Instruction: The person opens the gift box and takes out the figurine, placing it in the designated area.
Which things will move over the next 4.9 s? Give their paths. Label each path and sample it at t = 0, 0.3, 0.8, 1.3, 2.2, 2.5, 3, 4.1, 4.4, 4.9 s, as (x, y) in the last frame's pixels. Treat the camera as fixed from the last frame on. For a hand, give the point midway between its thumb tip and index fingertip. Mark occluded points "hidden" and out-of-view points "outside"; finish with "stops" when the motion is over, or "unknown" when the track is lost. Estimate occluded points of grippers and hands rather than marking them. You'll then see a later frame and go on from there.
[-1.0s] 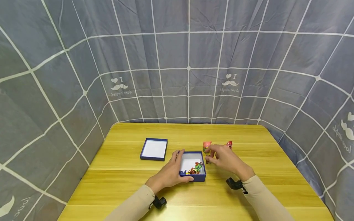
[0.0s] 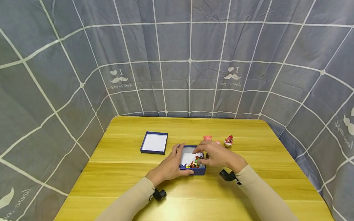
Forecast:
red and green figurine: (195, 163) (195, 163) (195, 163) (195, 163) (195, 157) (196, 155) (198, 152) (203, 148) (204, 148) (209, 144)
right hand: (194, 159) (193, 163) (190, 167) (190, 167) (190, 158) (191, 157) (192, 152) (196, 150) (199, 149) (204, 144)

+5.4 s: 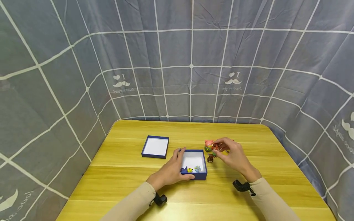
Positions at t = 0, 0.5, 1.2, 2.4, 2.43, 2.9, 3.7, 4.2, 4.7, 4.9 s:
red and green figurine: (216, 149) (219, 149) (221, 152) (223, 156) stops
right hand: (212, 148) (216, 148) (217, 152) (220, 155) (220, 155) (219, 156) (219, 156) (219, 155) (219, 155) (219, 152)

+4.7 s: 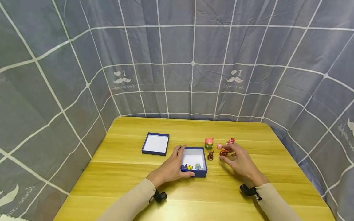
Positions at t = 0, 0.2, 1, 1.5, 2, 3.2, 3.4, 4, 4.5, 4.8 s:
yellow and dark blue figurine: (188, 168) (188, 168) (188, 168) (188, 168) (186, 167) (187, 162) (189, 160) (191, 157) (193, 155) (197, 154)
right hand: (220, 153) (220, 150) (195, 156) (186, 164) (184, 168) (185, 162) (185, 161) (187, 159) (190, 156) (193, 155)

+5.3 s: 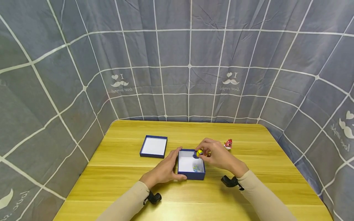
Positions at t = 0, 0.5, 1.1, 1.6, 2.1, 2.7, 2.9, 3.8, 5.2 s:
yellow and dark blue figurine: (198, 153) (204, 152) (219, 148) (231, 148) (232, 154) stops
right hand: (196, 155) (201, 153) (217, 149) (229, 149) (229, 155) (229, 158) (228, 159) (231, 157) (193, 166)

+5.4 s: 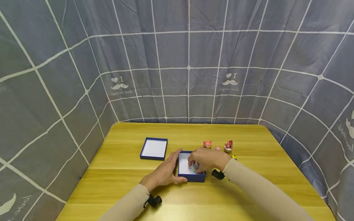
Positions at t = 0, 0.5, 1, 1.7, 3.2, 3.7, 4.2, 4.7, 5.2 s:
pale blue figurine: (196, 168) (193, 169) (192, 169) (190, 161) (193, 158) (195, 158) (199, 158) (202, 159) (204, 161)
right hand: (192, 171) (189, 168) (191, 169) (187, 163) (189, 158) (192, 158) (195, 159) (200, 160) (202, 162)

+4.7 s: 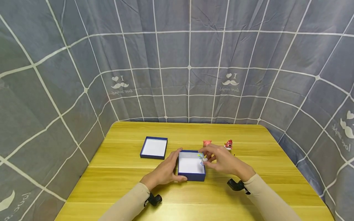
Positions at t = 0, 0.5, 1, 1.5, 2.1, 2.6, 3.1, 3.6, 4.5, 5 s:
pale blue figurine: (202, 158) (204, 160) (205, 161) (206, 162) (207, 163) (208, 165) (210, 167) (211, 171) stops
right hand: (200, 159) (202, 161) (203, 162) (204, 162) (206, 163) (207, 165) (208, 167) (208, 171) stops

